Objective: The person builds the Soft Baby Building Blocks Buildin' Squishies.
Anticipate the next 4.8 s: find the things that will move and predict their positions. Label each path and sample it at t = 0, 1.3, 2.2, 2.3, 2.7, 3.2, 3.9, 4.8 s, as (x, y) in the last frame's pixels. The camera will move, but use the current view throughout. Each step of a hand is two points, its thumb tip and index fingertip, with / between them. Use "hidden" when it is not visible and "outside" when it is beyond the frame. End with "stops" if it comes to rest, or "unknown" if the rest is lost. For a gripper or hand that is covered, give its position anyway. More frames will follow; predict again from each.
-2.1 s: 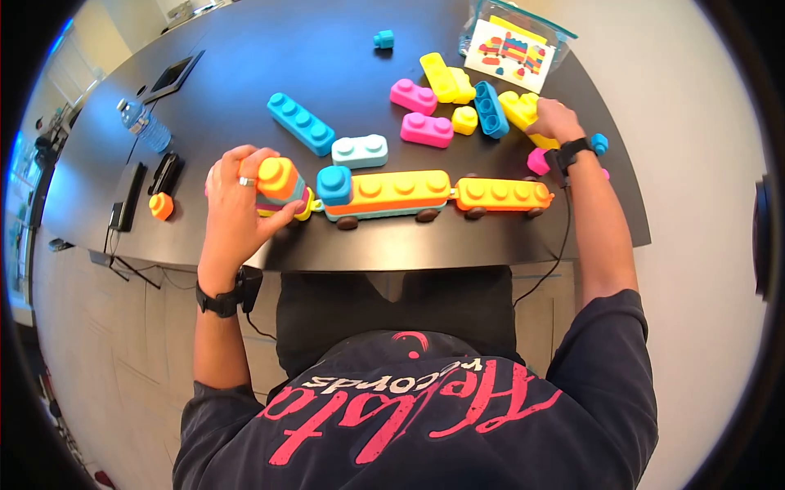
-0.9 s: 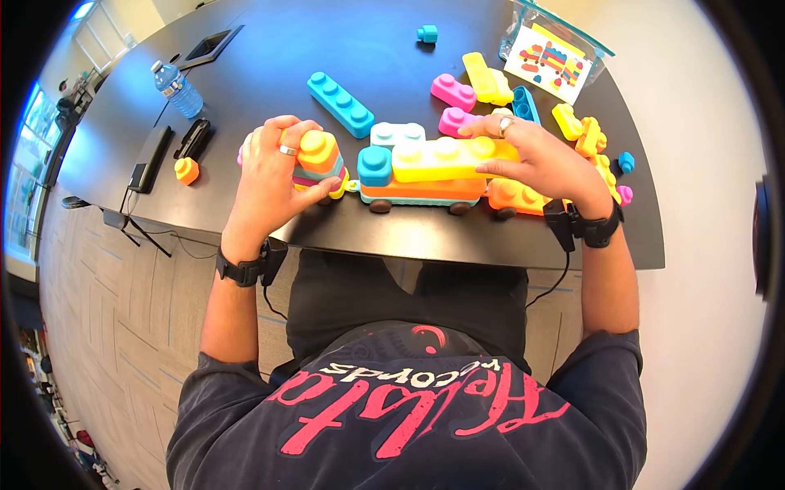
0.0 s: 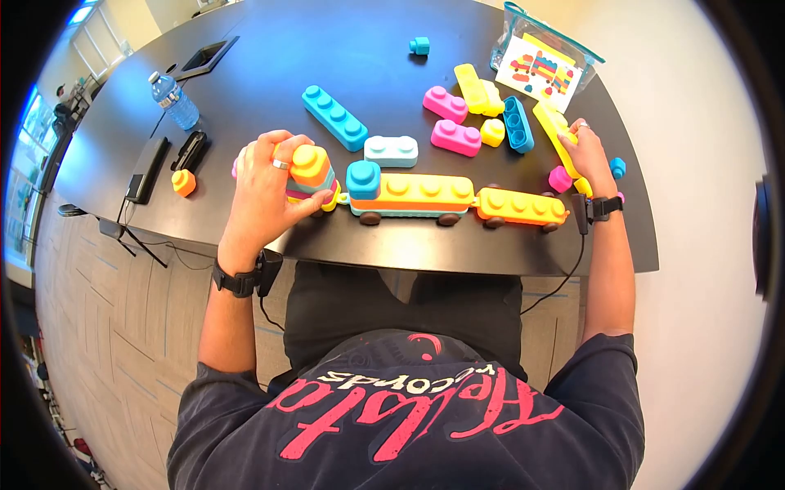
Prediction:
yellow four-stud block: (558, 137) (540, 124) stops
yellow three-stud block: (471, 88) (460, 85) (420, 168) (412, 172) (412, 181) (426, 182) stops
pink two-stud block: (456, 137) (456, 137) (456, 137) (456, 137) (456, 137) (456, 137) (456, 137) (394, 118)
right hand: (559, 131)/(572, 130) (462, 92)/(474, 76) (429, 180)/(431, 134) (419, 183)/(423, 136) (418, 195)/(411, 154) (417, 207)/(408, 152) (504, 87)/(514, 91) (397, 137)/(395, 97)

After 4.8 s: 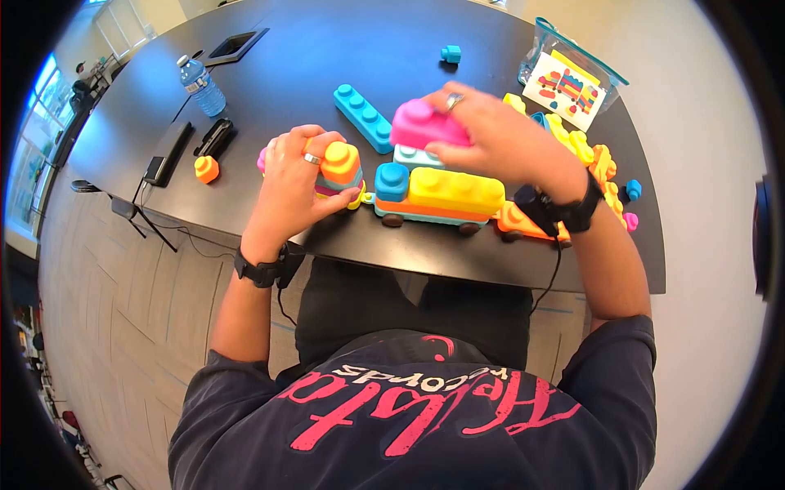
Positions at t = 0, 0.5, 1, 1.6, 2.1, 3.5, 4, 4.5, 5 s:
pink two-stud block: (429, 126) (406, 171) (413, 181) stops
pink two-stud block: (474, 114) (474, 114) (473, 115) (487, 180) (479, 182) (478, 192) stops
blue four-stud block: (364, 118) (364, 118) (364, 118) (364, 118) (364, 118) (364, 118) (378, 44) (456, 150) (451, 160)
left hand: (348, 186)/(339, 135) (350, 185)/(337, 135) (348, 186)/(340, 136) (346, 185)/(340, 135) (346, 186)/(342, 135) (349, 185)/(339, 136) (349, 185)/(340, 134) (349, 184)/(340, 133) (387, 185)/(393, 110)
right hand: (431, 145)/(431, 106) (411, 192)/(399, 143) (466, 110)/(480, 91) (504, 202)/(481, 154) (508, 195)/(474, 163) (388, 114)/(400, 87) (396, 62)/(396, 35) (497, 174)/(472, 126) (486, 179)/(454, 129)

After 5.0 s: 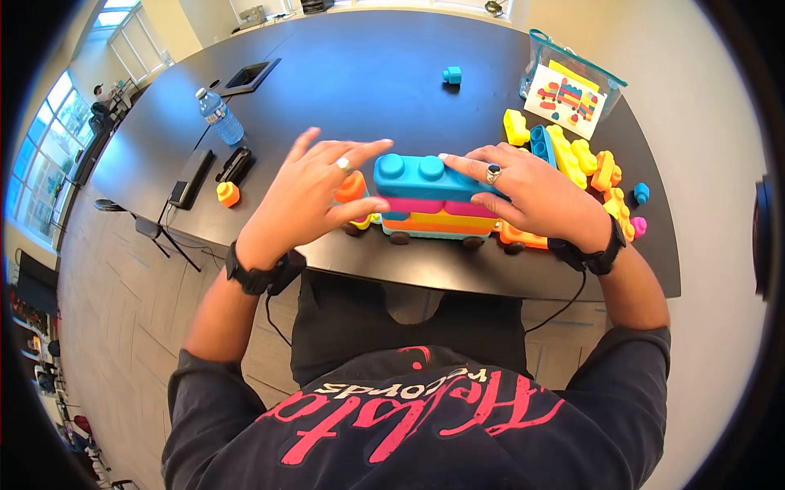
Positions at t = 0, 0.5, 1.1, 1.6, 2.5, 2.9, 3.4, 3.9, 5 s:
blue four-stud block: (442, 179) (451, 181) (452, 182) (452, 183) (435, 183) (433, 191) (443, 217) (442, 216) (434, 191)
orange two-stud block: (605, 170) (605, 170) (605, 170) (605, 170) (605, 170) (602, 168) (585, 159) (583, 130) (547, 202)
left hand: (385, 205)/(387, 137) (408, 200)/(410, 158) (405, 203)/(399, 160) (414, 205)/(400, 161) (407, 207)/(384, 166) (409, 216)/(381, 171) (406, 212)/(398, 179) (412, 215)/(399, 179) (412, 216)/(387, 165)
right hand: (478, 195)/(443, 150) (483, 203)/(473, 154) (518, 171)/(512, 118) (513, 167)/(515, 132) (607, 190)/(611, 175) (605, 171)/(615, 156) (590, 180)/(595, 151) (582, 140)/(591, 122) (571, 205)/(568, 193)

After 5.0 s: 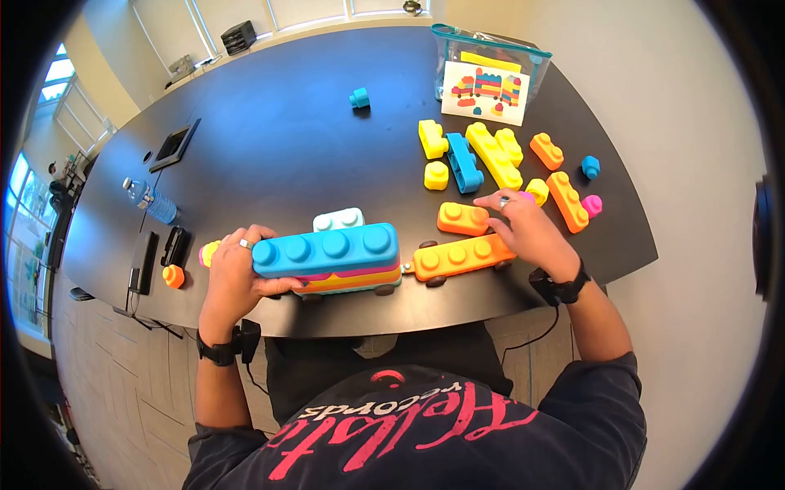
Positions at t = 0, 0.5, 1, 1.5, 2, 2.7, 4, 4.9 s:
left hand: (305, 283)/(271, 239) (304, 287)/(264, 246) (301, 283)/(266, 236) (301, 288)/(267, 229) (238, 248)/(224, 222) (232, 240)/(229, 244) (233, 259)/(231, 232) (176, 281)/(164, 264)
right hand: (489, 218)/(483, 206) (508, 281)/(509, 237) (500, 273)/(504, 236) (559, 231)/(556, 199) (545, 273)/(545, 249) (539, 269)/(544, 247) (539, 269)/(542, 247) (546, 264)/(546, 236)

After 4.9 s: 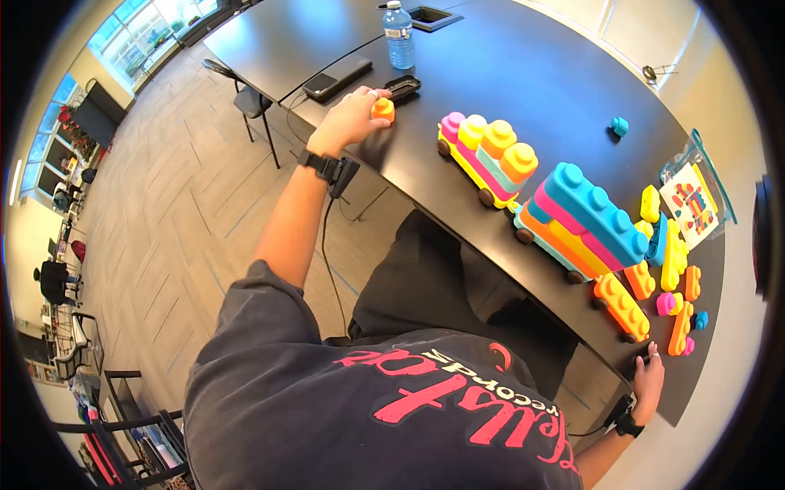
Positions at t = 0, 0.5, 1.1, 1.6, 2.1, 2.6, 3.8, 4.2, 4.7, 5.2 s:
orange one-stud block: (383, 111) (390, 113) (601, 142) (571, 169) (568, 166) (563, 161) stops
pale blue two-stud block: hidden hidden hidden hidden hidden hidden (583, 200) (607, 205) stops
left hand: (380, 115)/(380, 92) (396, 118)/(391, 98) (603, 168)/(613, 117) (567, 191)/(579, 152) (559, 187)/(578, 146) (540, 195)/(579, 104) (485, 243)/(472, 233) (484, 243)/(475, 229) (488, 260)/(475, 242) (498, 281)/(484, 251)
right hand: (639, 359)/(653, 340) (637, 365)/(651, 346) (654, 334)/(673, 294) (618, 249)/(626, 220) (632, 282)/(661, 239) (634, 336)/(649, 312) (583, 217)/(586, 196) (608, 212)/(617, 200) (684, 276)/(692, 269) (654, 238)/(665, 239)

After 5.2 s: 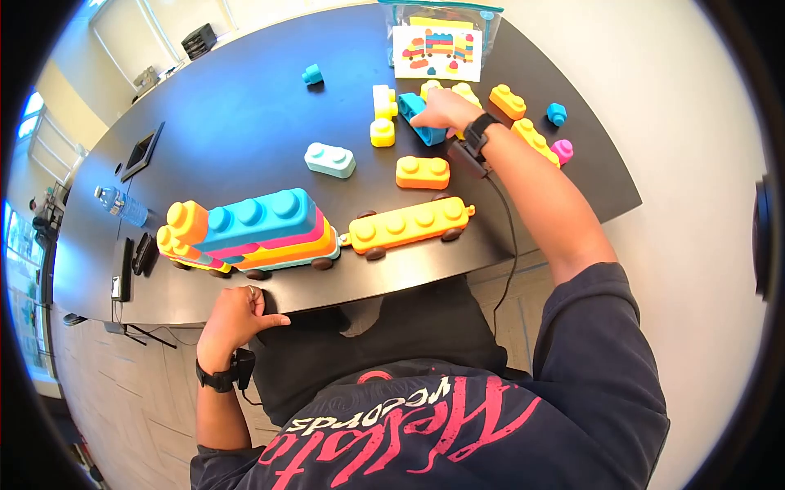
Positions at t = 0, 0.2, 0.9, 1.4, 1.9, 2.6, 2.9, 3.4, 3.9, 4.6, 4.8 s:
orange two-stud block: (423, 171) (423, 171) (423, 171) (423, 171) (423, 171) (423, 171) (423, 171) (423, 171) (423, 171) (395, 169) (366, 214)
blue three-stud block: (421, 119) (443, 110) (388, 223) (390, 214) (385, 220) (405, 222) stops
yellow one-stud block: (383, 132) (383, 132) (383, 132) (383, 132) (383, 132) (408, 126) (459, 199) (454, 204) (453, 217) (453, 217) hidden
left hand: (287, 322)/(251, 317) (286, 319)/(250, 313) (301, 298)/(259, 311) (301, 298)/(259, 304) (300, 295)/(261, 303) (365, 330)/(356, 305) (410, 222)/(418, 188) (409, 223)/(417, 191) (407, 232)/(416, 197) (381, 268)/(349, 214) (374, 283)/(352, 243)
right hand: (411, 120)/(431, 106) (441, 115)/(453, 104) (403, 236)/(368, 197) (407, 230)/(378, 194) (372, 239)/(366, 180) (420, 118)/(413, 97) (471, 196)/(460, 178) (459, 206)/(451, 187) (479, 139)/(476, 119) (413, 178)/(397, 141) (383, 222)/(367, 193)

